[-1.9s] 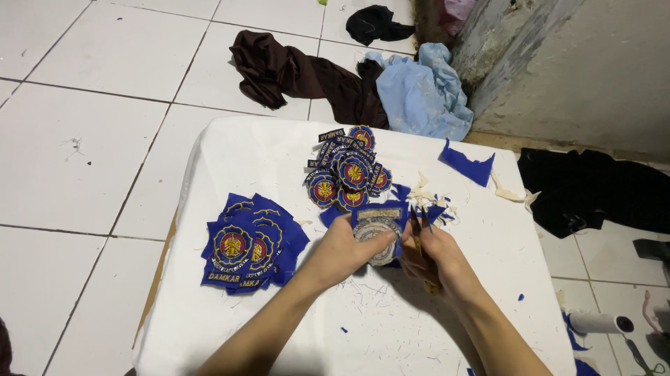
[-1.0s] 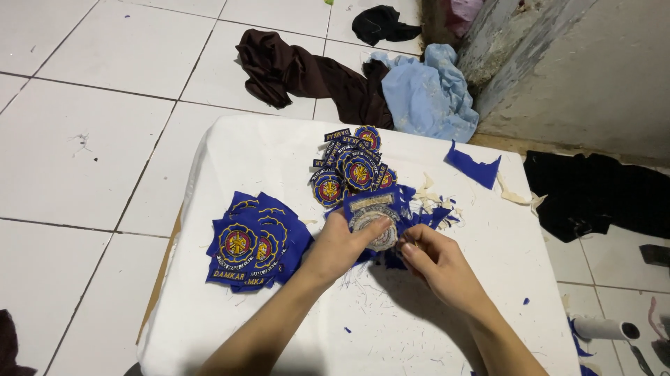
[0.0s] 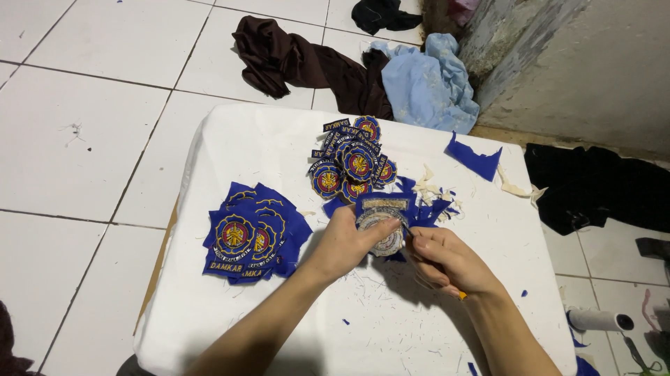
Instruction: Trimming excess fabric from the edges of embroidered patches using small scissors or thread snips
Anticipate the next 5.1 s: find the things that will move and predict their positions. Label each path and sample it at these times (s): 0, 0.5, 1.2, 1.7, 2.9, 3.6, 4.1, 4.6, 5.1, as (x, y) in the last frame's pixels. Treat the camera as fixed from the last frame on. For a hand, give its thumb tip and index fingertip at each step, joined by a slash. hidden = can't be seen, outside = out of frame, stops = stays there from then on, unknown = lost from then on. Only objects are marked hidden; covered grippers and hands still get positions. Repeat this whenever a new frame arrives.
blue embroidered DAMKAR patch: (381, 225) (378, 219) (361, 201) (381, 225) (384, 230) (383, 233) (385, 236) (388, 234) (374, 229)
thread snips with yellow handle: (429, 258) (435, 256) (424, 258) (413, 241) (414, 247) (414, 251) (418, 252) (419, 254) (436, 266)
left hand: (394, 222)/(389, 219) (382, 218)/(374, 216) (375, 197)/(370, 198) (386, 226)/(381, 219) (397, 224)/(398, 215) (396, 226)/(402, 218) (398, 233)/(401, 228) (404, 236)/(402, 231) (393, 226)/(389, 222)
right hand: (413, 236)/(423, 260) (423, 229)/(419, 256) (412, 235)/(416, 259) (404, 239)/(402, 247) (403, 240)/(402, 257) (404, 244)/(408, 263) (406, 244)/(404, 261) (406, 241)/(402, 260) (423, 243)/(428, 270)

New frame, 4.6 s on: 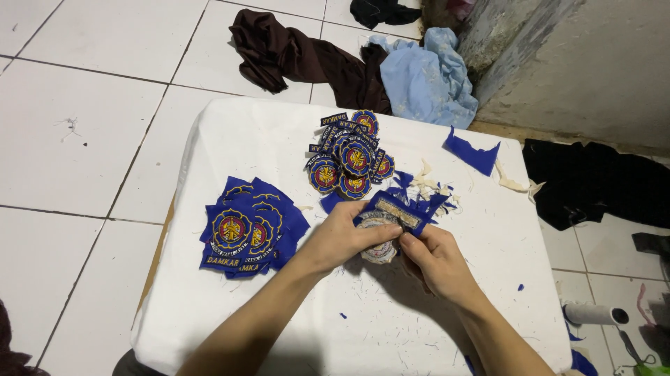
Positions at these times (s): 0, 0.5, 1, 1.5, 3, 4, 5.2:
blue embroidered DAMKAR patch: (385, 228) (371, 223) (373, 226) (375, 229) (377, 235) (373, 218) (377, 244)
thread snips with yellow handle: (417, 249) (434, 260) (434, 258) (433, 260) (435, 264) (428, 247) (417, 241)
left hand: (402, 230)/(399, 225) (390, 220)/(387, 216) (393, 225)/(391, 220) (391, 233)/(392, 226) (394, 227)/(398, 227) (388, 206)/(392, 201) (390, 221)/(395, 216)
right hand: (404, 235)/(399, 255) (420, 237)/(425, 264) (416, 236)/(424, 263) (414, 238)/(426, 263) (416, 244)/(425, 270) (419, 219)/(410, 245) (399, 240)/(399, 242)

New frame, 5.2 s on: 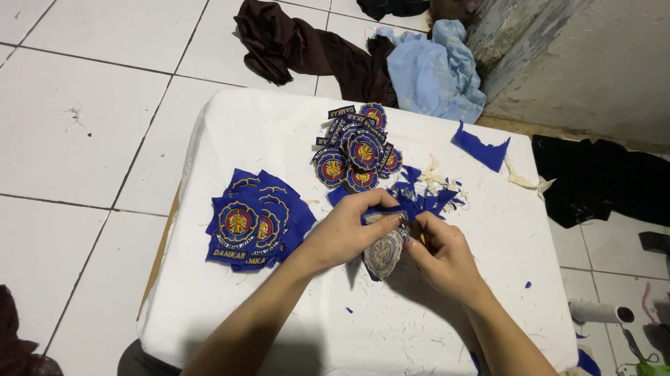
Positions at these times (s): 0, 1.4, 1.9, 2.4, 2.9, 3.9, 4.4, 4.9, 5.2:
blue embroidered DAMKAR patch: (384, 242) (372, 242) (386, 237) (370, 221) (370, 238) (369, 243) stops
thread snips with yellow handle: (425, 239) (433, 228) (445, 222) (436, 235) (420, 248) stops
left hand: (399, 219)/(403, 214) (392, 225)/(399, 200) (409, 223)/(407, 219) (385, 204)/(388, 203) (390, 225)/(388, 227) (390, 230)/(389, 237) (389, 231)/(387, 239) (389, 226)/(385, 233) (392, 231)/(393, 230)
right hand: (406, 238)/(406, 240) (423, 225)/(415, 225) (414, 218)/(415, 228) (416, 233)/(414, 231) (406, 245)/(422, 257) (403, 251)/(426, 261) (400, 249)/(418, 262) stops

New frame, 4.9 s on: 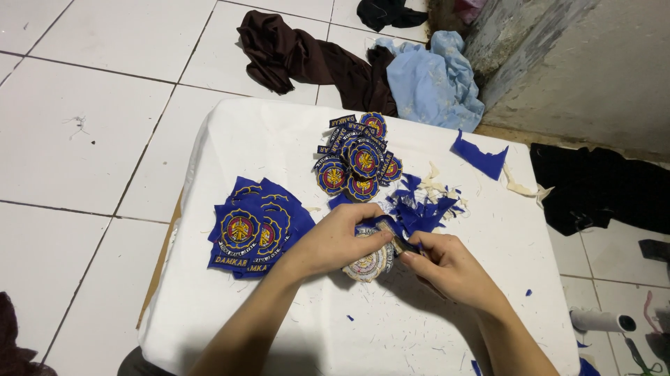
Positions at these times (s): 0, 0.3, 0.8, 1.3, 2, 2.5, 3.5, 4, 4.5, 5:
blue embroidered DAMKAR patch: (371, 251) (372, 252) (372, 252) (373, 254) (376, 254) (377, 255) (394, 244) (389, 234) (391, 224) (376, 203)
thread snips with yellow handle: (419, 256) (419, 255) (421, 254) (420, 256) (420, 254) (426, 245) (433, 234) (434, 234) (445, 231) (427, 238)
left hand: (390, 233)/(386, 239) (393, 237)/(394, 236) (392, 233)/(394, 229) (393, 235)/(397, 232) (396, 232)/(402, 229) (399, 233)/(403, 229) (396, 228)/(412, 197) (389, 210)/(388, 206) (410, 232)/(410, 221) (395, 209)/(380, 228)
right hand: (402, 254)/(418, 268) (402, 253)/(420, 267) (404, 253)/(408, 265) (403, 249)/(412, 263) (404, 246)/(413, 264) (411, 239)/(413, 261) (406, 236)/(403, 230) (404, 235)/(406, 229) (413, 227)/(416, 232) (411, 232)/(408, 229)

